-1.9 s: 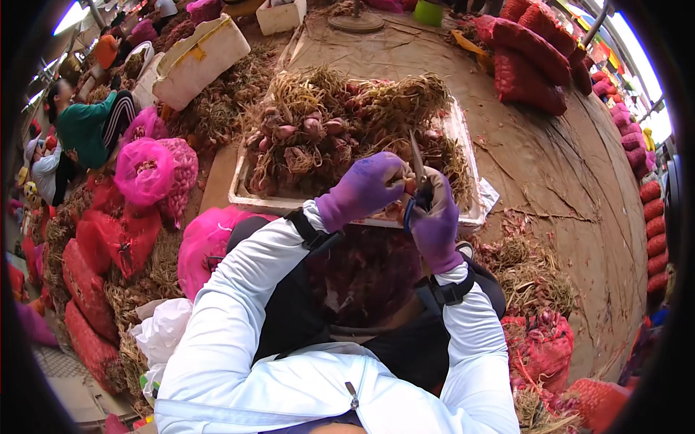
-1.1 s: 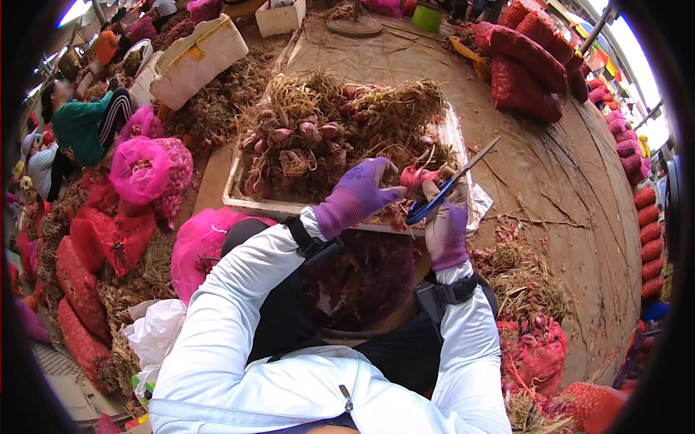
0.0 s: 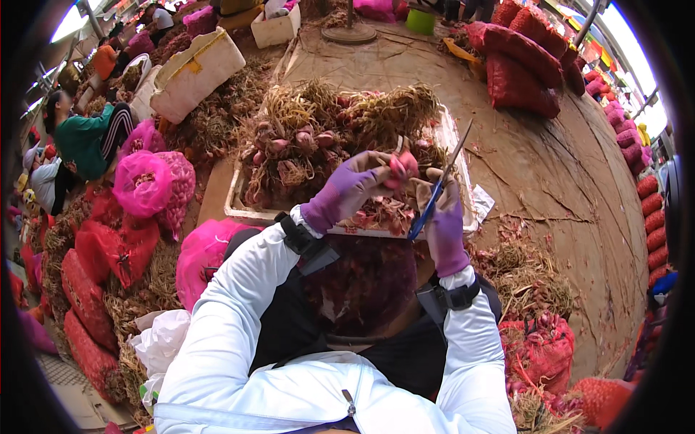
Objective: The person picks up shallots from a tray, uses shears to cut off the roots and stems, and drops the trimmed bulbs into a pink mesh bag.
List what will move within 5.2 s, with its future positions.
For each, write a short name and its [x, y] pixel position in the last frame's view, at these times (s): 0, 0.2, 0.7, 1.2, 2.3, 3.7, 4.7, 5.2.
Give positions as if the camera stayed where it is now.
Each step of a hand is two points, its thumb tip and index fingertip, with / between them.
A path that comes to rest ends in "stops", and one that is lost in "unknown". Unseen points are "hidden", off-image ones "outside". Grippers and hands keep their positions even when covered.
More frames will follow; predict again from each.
blue-handled shears: [439, 189] [416, 204] [386, 208] [407, 200] [445, 181] [418, 190] [415, 192] [441, 187]
cluster of pink shallots with short stems: [402, 167] [379, 143] [362, 135] [370, 143] [396, 168] [399, 174] [398, 180] [401, 179]
left hand: [389, 171]/[398, 169] [369, 150]/[377, 139] [361, 150]/[363, 129] [366, 157]/[371, 135] [397, 181]/[400, 159] [390, 187]/[393, 163] [391, 190]/[391, 167] [393, 190]/[399, 175]
right hand: [419, 184]/[430, 171] [398, 203]/[402, 191] [387, 213]/[371, 217] [419, 198]/[391, 204] [422, 184]/[433, 169] [412, 192]/[419, 175] [410, 198]/[415, 176] [416, 191]/[429, 176]

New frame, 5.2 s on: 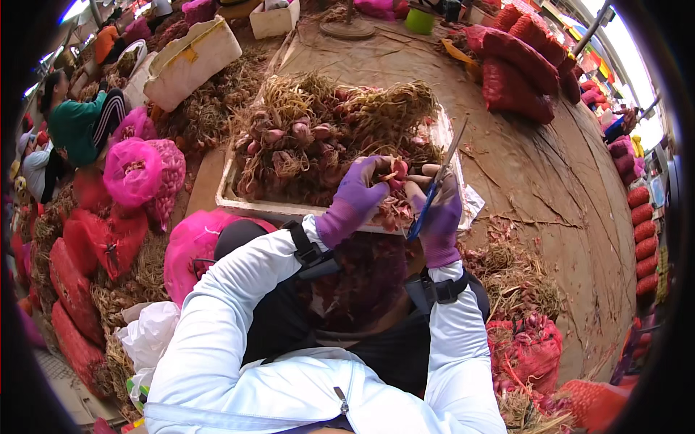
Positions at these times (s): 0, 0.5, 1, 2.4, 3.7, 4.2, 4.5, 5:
blue-handled shears: [437, 182] [440, 183] [431, 184] [394, 196] [415, 186] [432, 186] [427, 186] [405, 197]
cluster of pink shallots with short stems: [396, 174] [390, 171] [389, 173] [369, 177] [390, 182] [412, 179] [392, 178] [381, 172]
left hand: [387, 184]/[394, 169] [388, 179]/[396, 154] [398, 169]/[398, 153] [361, 151]/[383, 162] [396, 185]/[399, 152] [392, 175]/[399, 165] [384, 161]/[392, 164] [377, 158]/[376, 152]
right hand: [412, 186]/[425, 171] [418, 180]/[429, 169] [412, 183]/[422, 169] [373, 213]/[396, 184] [394, 192]/[402, 174] [415, 187]/[420, 176] [408, 186]/[416, 173] [387, 204]/[404, 192]

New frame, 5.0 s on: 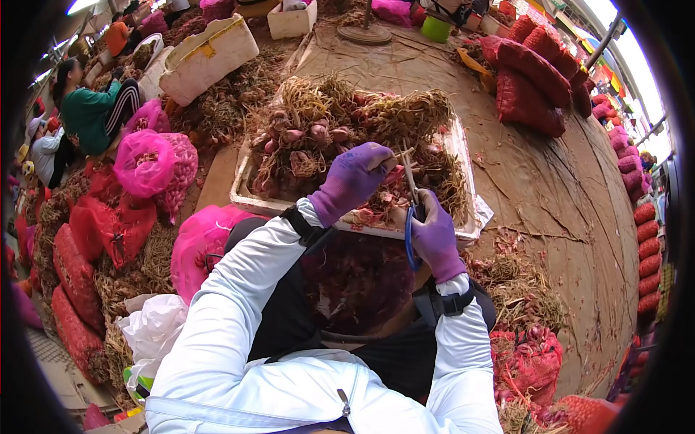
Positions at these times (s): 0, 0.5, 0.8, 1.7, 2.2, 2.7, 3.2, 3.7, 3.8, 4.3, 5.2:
blue-handled shears: [416, 203] [418, 201] [431, 207] [399, 172] [448, 165] [439, 191] [392, 280] [460, 283] [466, 294] [474, 218] [408, 154]
cluster of pink shallots with short stems: [394, 177] [390, 172] [376, 166] hidden hidden hidden hidden hidden hidden hidden hidden
handful of shallot skins and trimmings: hidden [385, 204] [385, 204] [385, 204] [403, 179] [385, 177] [375, 277] hidden hidden hidden hidden
left hand: [391, 163]/[390, 157] [386, 159]/[383, 153] [371, 149]/[372, 149] [209, 233]/[204, 232] [378, 212]/[368, 165] [366, 153]/[365, 137] [364, 281]/[368, 273] [359, 295]/[368, 287] [383, 292]/[393, 276] [386, 197]/[397, 184] [386, 140]/[395, 123]
right hand: [398, 209]/[415, 198] [390, 216]/[421, 198] [415, 193]/[426, 191] [385, 189]/[403, 174] [426, 170]/[432, 157] [417, 190]/[432, 185] [390, 282]/[405, 278] [452, 283]/[456, 281] [457, 286]/[458, 285] [461, 205]/[479, 201] [399, 158]/[411, 145]

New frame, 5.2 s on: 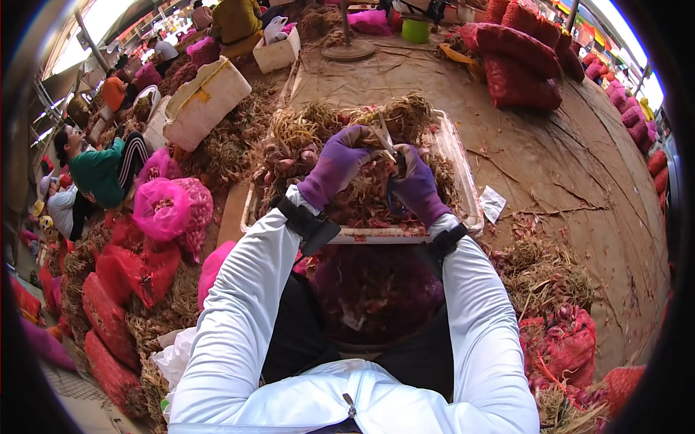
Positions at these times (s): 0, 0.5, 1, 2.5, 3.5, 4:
blue-handled shears: [395, 161] [459, 146] [461, 168] [416, 190] [415, 185] [422, 187]
small cluster of pink shallots: [388, 159] [454, 133] [454, 155] [397, 197] [397, 203] [388, 190]
tuft of dry shallot roots and stems: [369, 137] [328, 88] [378, 249] hidden hidden hidden
left hand: [370, 151]/[375, 134] [330, 98]/[328, 83] [394, 236]/[399, 239] [389, 207]/[395, 185] [390, 204]/[399, 195] [378, 192]/[390, 173]
right hand: [387, 166]/[396, 151] [444, 148]/[450, 132] [441, 169]/[446, 153] [399, 197]/[408, 182] [401, 199]/[406, 184] [402, 192]/[411, 179]

